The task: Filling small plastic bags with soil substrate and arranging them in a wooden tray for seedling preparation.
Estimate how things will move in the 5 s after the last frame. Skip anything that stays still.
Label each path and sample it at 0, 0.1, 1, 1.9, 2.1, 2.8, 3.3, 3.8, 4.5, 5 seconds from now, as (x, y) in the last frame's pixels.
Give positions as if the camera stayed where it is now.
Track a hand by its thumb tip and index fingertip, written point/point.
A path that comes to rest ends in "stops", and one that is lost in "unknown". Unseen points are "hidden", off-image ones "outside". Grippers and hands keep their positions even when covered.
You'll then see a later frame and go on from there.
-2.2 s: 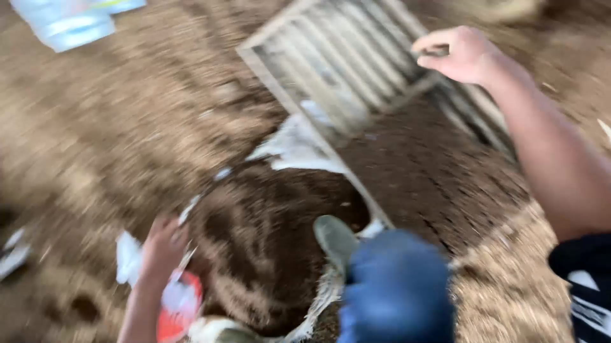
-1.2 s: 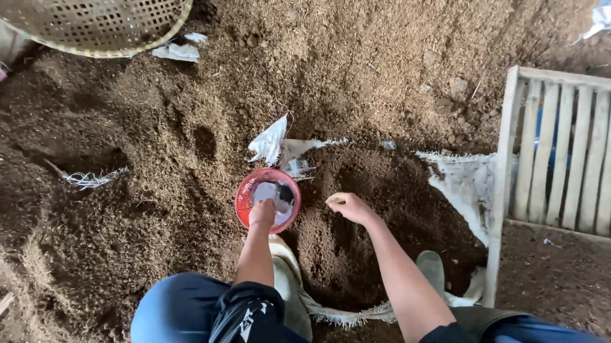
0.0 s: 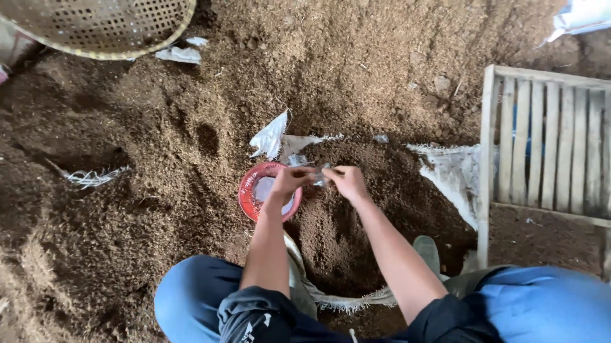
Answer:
small clear plastic bag: (320, 174) (332, 170) (382, 141) (440, 133) (439, 131) (428, 137) (382, 149) (373, 153) (368, 154) (371, 146)
left hand: (317, 179)/(312, 171) (329, 175)/(324, 166) (361, 146)/(361, 142) (347, 181)/(335, 170) (362, 181)/(359, 169) (381, 171)/(371, 188) (367, 150)/(370, 149) (374, 157)/(373, 146) (366, 154)/(366, 152) (364, 151)/(364, 147)
right hand: (326, 172)/(328, 175) (339, 169)/(343, 169) (388, 143)/(392, 142) (450, 141)/(447, 135) (448, 134)/(448, 133) (438, 140)/(437, 140) (388, 154)/(391, 156) (373, 154)/(372, 153) (372, 156)/(372, 153) (373, 150)/(375, 151)

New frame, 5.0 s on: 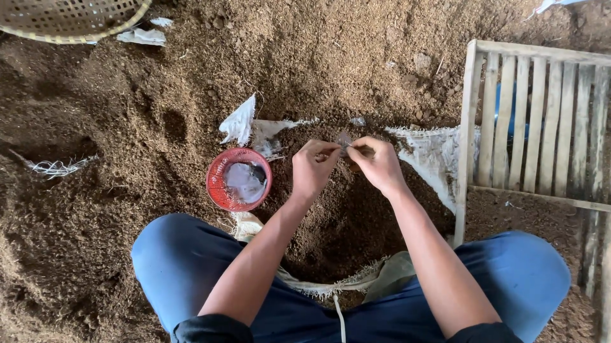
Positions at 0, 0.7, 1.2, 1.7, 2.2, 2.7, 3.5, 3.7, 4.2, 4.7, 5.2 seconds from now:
small clear plastic bag: (344, 145) (350, 147) (340, 145) (337, 144) (336, 149) (329, 154) (335, 164) (334, 164) (332, 166) stops
left hand: (336, 151)/(337, 147) (345, 158)/(344, 150) (329, 149)/(328, 147) (329, 154)/(337, 152) (330, 152)/(330, 150) (324, 155)/(328, 156) (325, 169)/(326, 173) (322, 169)/(326, 174) (320, 173)/(324, 174) stops
right hand: (346, 150)/(349, 150) (350, 151)/(350, 149) (345, 153)/(347, 154) (345, 154)/(343, 153) (334, 158)/(334, 156) (328, 180)/(343, 165) (361, 118)/(352, 135) (357, 112)/(348, 133) (354, 124)/(346, 132) (327, 201)/(328, 191) (353, 118)/(347, 138)

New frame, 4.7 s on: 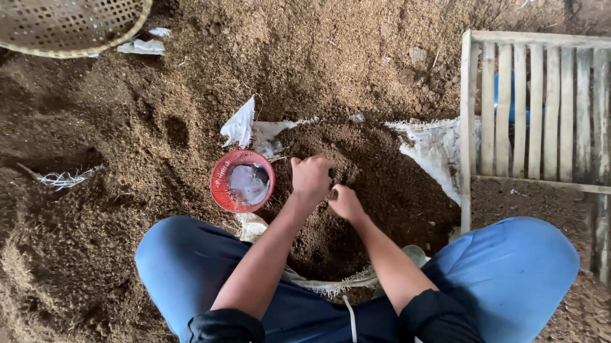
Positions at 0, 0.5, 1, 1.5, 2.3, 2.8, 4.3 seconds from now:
left hand: (326, 180)/(328, 176) (323, 179)/(327, 174) (316, 172)/(323, 176) (323, 169)/(325, 177) (321, 180)/(324, 176) (323, 179)/(326, 172) (323, 170)/(330, 164)
right hand: (329, 204)/(331, 194) (353, 121)/(347, 141) (323, 173)/(330, 165) (328, 170)/(324, 169) (327, 177)/(344, 166) (323, 203)/(337, 189) (330, 168)/(321, 158)

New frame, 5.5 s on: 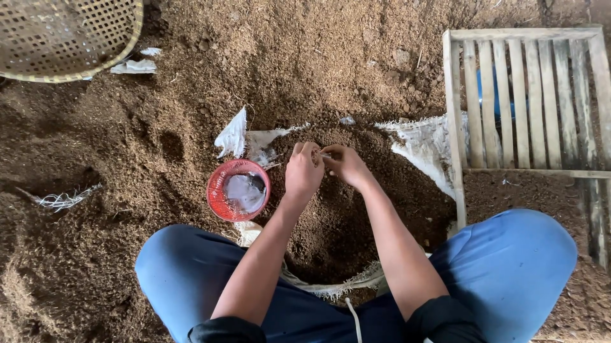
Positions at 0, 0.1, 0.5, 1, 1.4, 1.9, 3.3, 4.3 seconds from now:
left hand: (317, 158)/(317, 154) (318, 159)/(317, 159) (315, 157)/(315, 158) (318, 157)/(317, 160) (318, 157)/(318, 158) (319, 157)/(318, 157) (337, 160)/(332, 144) (338, 161)/(335, 145)
right hand: (322, 159)/(325, 155) (320, 161)/(322, 156) (319, 156)/(318, 153) (324, 157)/(320, 154) (326, 153)/(324, 149) (322, 156)/(320, 150) (331, 157)/(334, 153) (339, 155)/(337, 146)

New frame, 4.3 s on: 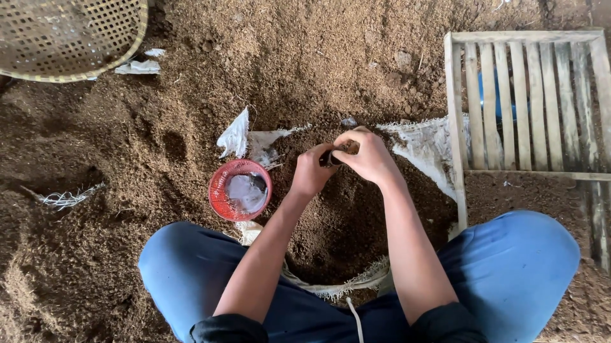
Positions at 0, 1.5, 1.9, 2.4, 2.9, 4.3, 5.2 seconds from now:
small clear plastic bag: (328, 157) (327, 154) (329, 155) (334, 161) (340, 165) (330, 158) (342, 167)
left hand: (338, 161)/(335, 146) (336, 159)/(330, 144) (340, 162)/(334, 144) (345, 168)/(341, 151) (348, 174)/(346, 156) (342, 160)/(335, 145) (356, 175)/(352, 155)
right hand: (339, 154)/(337, 146) (349, 142)/(343, 145) (326, 211)/(336, 201) (384, 109)/(384, 129) (382, 99)/(375, 126) (336, 151)/(355, 161) (381, 104)/(373, 130)

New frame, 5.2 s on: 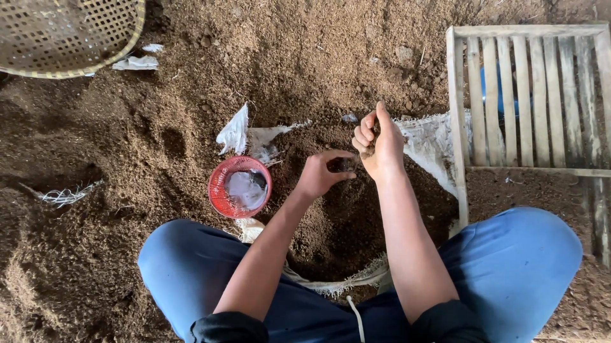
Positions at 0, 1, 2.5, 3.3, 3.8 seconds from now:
left hand: (355, 173)/(352, 153) (354, 174)/(350, 153) (347, 163)/(340, 144) (356, 180)/(353, 159) (355, 178)/(352, 158)
right hand: (382, 102)/(373, 127) (382, 102)/(378, 133) (336, 149)/(361, 154) (381, 104)/(378, 135) (384, 107)/(380, 137)

